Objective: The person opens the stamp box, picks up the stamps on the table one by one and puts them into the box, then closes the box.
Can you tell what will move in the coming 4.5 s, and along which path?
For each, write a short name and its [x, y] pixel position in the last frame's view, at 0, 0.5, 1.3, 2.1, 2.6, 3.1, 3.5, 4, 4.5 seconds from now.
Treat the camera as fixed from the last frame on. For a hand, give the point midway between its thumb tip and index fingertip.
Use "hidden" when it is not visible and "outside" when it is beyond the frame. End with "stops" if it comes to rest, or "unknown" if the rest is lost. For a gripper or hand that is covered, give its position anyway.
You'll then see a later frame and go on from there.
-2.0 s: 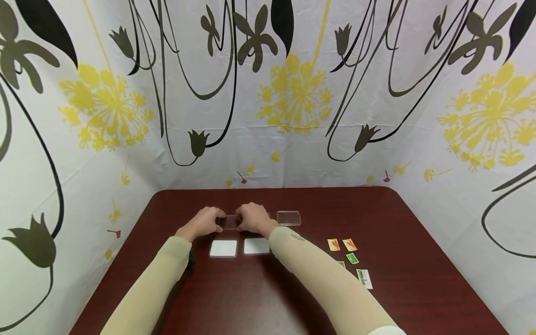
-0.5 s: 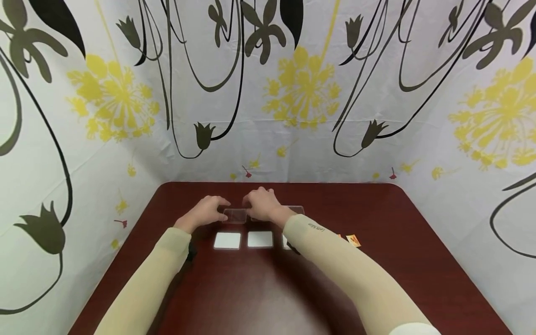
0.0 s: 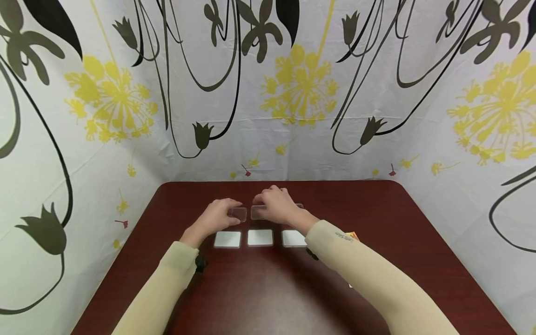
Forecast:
orange postage stamp: [336, 237] [336, 237] [336, 237] [336, 237] [336, 236] [336, 237] [335, 235] [329, 232] [315, 234]
left hand: [246, 213] [261, 223] [284, 235] [293, 236] stops
right hand: [260, 208] [292, 218] [327, 225] [338, 234] [340, 238] [339, 238] [338, 237] [332, 231] [320, 231]

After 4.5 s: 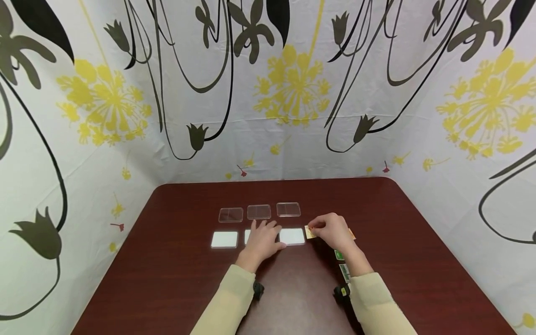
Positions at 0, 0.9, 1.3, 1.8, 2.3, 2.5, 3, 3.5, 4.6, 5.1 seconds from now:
orange postage stamp: [311, 232] [300, 232] stops
right hand: [316, 229] [305, 229] [303, 232] [301, 233] [302, 234] [302, 234] [302, 234] [302, 233] [332, 222] [348, 230]

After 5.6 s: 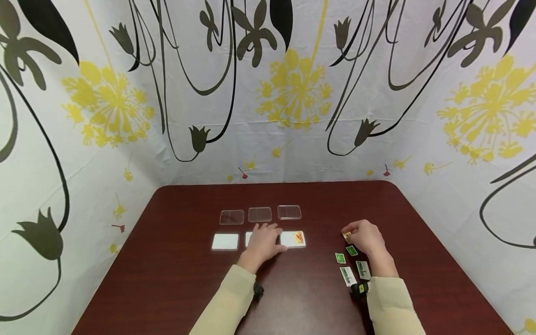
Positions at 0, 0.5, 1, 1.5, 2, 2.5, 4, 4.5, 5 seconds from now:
orange postage stamp: [348, 237] [348, 238] [348, 237] [349, 230] [343, 223] [329, 224] [288, 238] stops
right hand: [350, 237] [352, 238] [353, 238] [352, 229] [350, 220] [335, 221] [291, 233] stops

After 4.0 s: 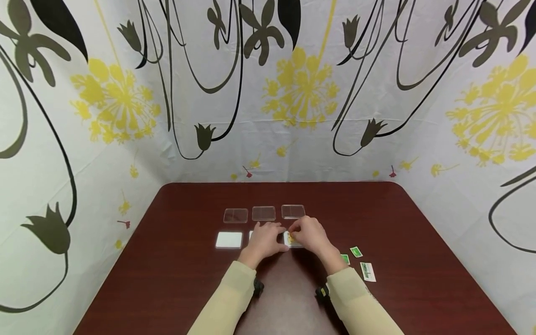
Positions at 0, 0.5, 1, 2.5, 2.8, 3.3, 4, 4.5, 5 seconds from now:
left hand: [293, 239] [292, 238] [292, 238] [293, 239] [293, 239] [292, 237] [278, 238] [268, 239] [265, 238]
right hand: [295, 233] [294, 233] [296, 234] [296, 232] [297, 227] [305, 228] [323, 232] [347, 234] [361, 248]

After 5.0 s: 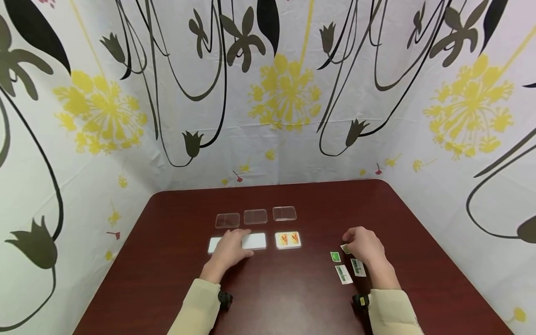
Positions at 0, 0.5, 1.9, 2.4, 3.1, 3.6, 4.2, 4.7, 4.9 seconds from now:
small green postage stamp: [346, 248] [345, 248] [345, 243] [336, 235] [308, 230] [290, 232] [272, 233] [263, 236] [261, 238]
right hand: [350, 245] [352, 249] [349, 241] [341, 232] [313, 226] [295, 230] [278, 229] [268, 232] [266, 234]

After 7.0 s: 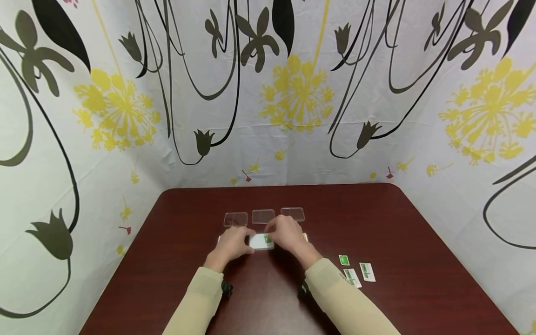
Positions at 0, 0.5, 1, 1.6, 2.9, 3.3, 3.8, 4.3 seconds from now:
right hand: [273, 233] [280, 225] [299, 227] [328, 232] [348, 259] [348, 260] [347, 259] [346, 255]

